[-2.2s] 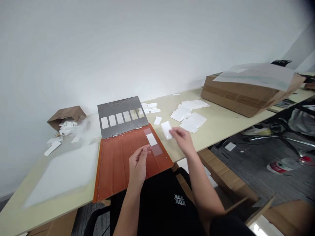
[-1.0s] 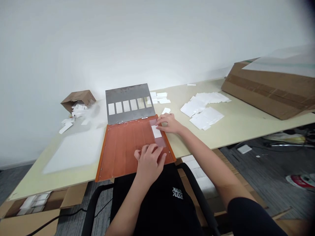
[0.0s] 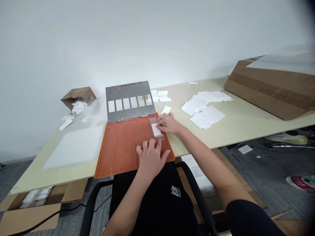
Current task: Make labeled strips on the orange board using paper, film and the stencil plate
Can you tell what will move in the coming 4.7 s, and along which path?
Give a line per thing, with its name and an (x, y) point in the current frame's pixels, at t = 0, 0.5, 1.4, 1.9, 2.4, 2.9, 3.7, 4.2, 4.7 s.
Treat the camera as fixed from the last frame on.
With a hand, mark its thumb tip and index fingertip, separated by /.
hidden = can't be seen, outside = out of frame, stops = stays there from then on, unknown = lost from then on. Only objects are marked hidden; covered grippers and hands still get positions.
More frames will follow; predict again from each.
white paper card with clear film wrap: (156, 130) (157, 130) (156, 129) (155, 130) (154, 130) (155, 129) (155, 129) (155, 130) (156, 138)
left hand: (167, 150)/(160, 140) (168, 147)/(163, 136) (170, 146)/(162, 137) (170, 144)/(161, 136) (170, 145)/(161, 136) (170, 144)/(161, 135) (170, 143)/(161, 136) (170, 144)/(160, 138) (177, 157)/(165, 149)
right hand: (157, 127)/(157, 129) (157, 124)/(160, 129) (156, 128)/(158, 130) (156, 128)/(158, 130) (156, 127)/(158, 130) (156, 128)/(158, 130) (156, 128)/(155, 126) (156, 128)/(156, 128) (159, 137)/(160, 137)

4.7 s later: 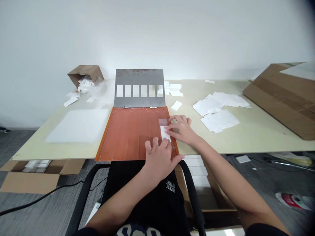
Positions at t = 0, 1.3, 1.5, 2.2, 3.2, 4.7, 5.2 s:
left hand: (183, 155)/(169, 145) (188, 166)/(171, 149) (189, 166)/(171, 149) (186, 166)/(172, 147) stops
right hand: (165, 131)/(165, 131) (167, 124)/(166, 127) (168, 124)/(166, 127) (168, 131)/(167, 134) (170, 136)/(165, 138) (173, 134)/(162, 140) (177, 133)/(167, 131)

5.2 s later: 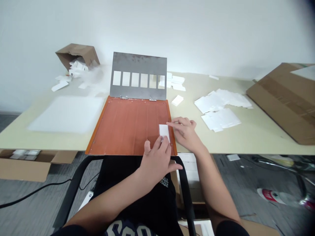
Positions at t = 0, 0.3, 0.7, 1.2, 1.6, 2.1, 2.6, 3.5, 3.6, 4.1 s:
white paper card with clear film wrap: (164, 132) (162, 132) (162, 133) (172, 124) (201, 102) hidden hidden hidden hidden hidden
frosted film strip: hidden hidden hidden hidden hidden hidden (66, 118) (108, 117) (109, 117) (111, 108)
left hand: (182, 165)/(169, 144) (182, 167)/(168, 142) (179, 167)/(168, 141) (170, 168)/(165, 141) (111, 143)/(104, 122) (72, 131)/(65, 124) (68, 123)/(67, 117) (87, 136)/(101, 137) (90, 134)/(100, 133) (105, 136)/(110, 132)
right hand: (176, 129)/(165, 127) (164, 128)/(166, 126) (162, 125)/(166, 127) (173, 122)/(180, 116) (198, 100)/(202, 100) (185, 115)/(188, 112) (163, 132)/(171, 121) (112, 129)/(117, 123) (114, 130)/(118, 123) (113, 138)/(113, 132)

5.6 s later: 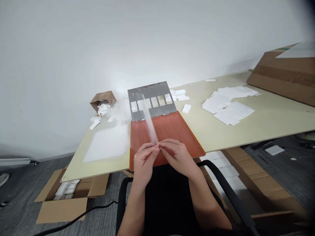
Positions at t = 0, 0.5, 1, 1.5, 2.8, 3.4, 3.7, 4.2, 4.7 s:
frosted film strip: (149, 122) (150, 123) (149, 127) (150, 128) (177, 123) (183, 123) (182, 124) stops
left hand: (158, 149)/(161, 146) (160, 150)/(163, 147) (158, 148)/(160, 147) (157, 149)/(159, 147) (173, 135)/(171, 138) (172, 133)/(168, 139) (172, 132)/(167, 139) (168, 130)/(165, 137) (166, 129)/(164, 134)
right hand: (161, 148)/(154, 147) (162, 150)/(158, 149) (161, 150)/(154, 151) (161, 151)/(154, 152) (189, 139)/(186, 142) (193, 139)/(190, 142) stops

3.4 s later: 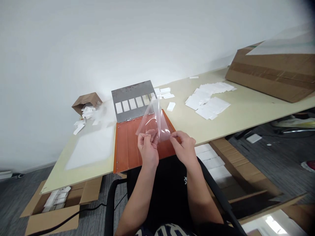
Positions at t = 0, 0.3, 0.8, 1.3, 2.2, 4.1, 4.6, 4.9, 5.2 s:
frosted film strip: (162, 123) (163, 124) (163, 125) (164, 125) (165, 125) (163, 132) (162, 128) (161, 128) (160, 129)
clear backing film: (149, 120) (150, 119) (149, 120) (148, 119) (144, 120) (89, 109) (96, 117) stops
left hand: (152, 133)/(148, 139) (151, 133)/(147, 139) (147, 131)/(146, 138) (145, 130)/(145, 135) (141, 129)/(141, 136) (93, 127)/(90, 129) (93, 115)/(93, 116) (102, 121)/(99, 122) (104, 123)/(97, 124)
right hand: (173, 138)/(170, 140) (174, 137)/(171, 140) (174, 138)/(170, 140) (173, 139)/(170, 140) (174, 140)/(171, 141) (173, 142)/(167, 141) (168, 138)/(167, 135) stops

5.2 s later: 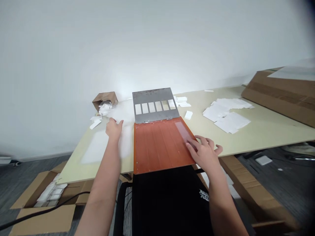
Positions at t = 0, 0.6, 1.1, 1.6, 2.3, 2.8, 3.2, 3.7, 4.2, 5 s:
frosted film strip: hidden hidden hidden (121, 137) (109, 132) (141, 134) (144, 136) (139, 137) (136, 138) (142, 140)
left hand: (122, 121)/(115, 121) (128, 121)/(125, 117) (130, 124)/(122, 116) (129, 148)/(124, 149) (114, 147)/(114, 143) (139, 149)/(142, 144) (149, 150)/(149, 151) stops
right hand: (188, 143)/(187, 141) (188, 144)/(187, 141) (190, 145)/(188, 141) (188, 144)/(187, 140) (170, 152)/(168, 146) (147, 161)/(147, 147) (152, 162)/(151, 147) (154, 159)/(150, 156) (157, 158)/(150, 159) (158, 156)/(156, 158)

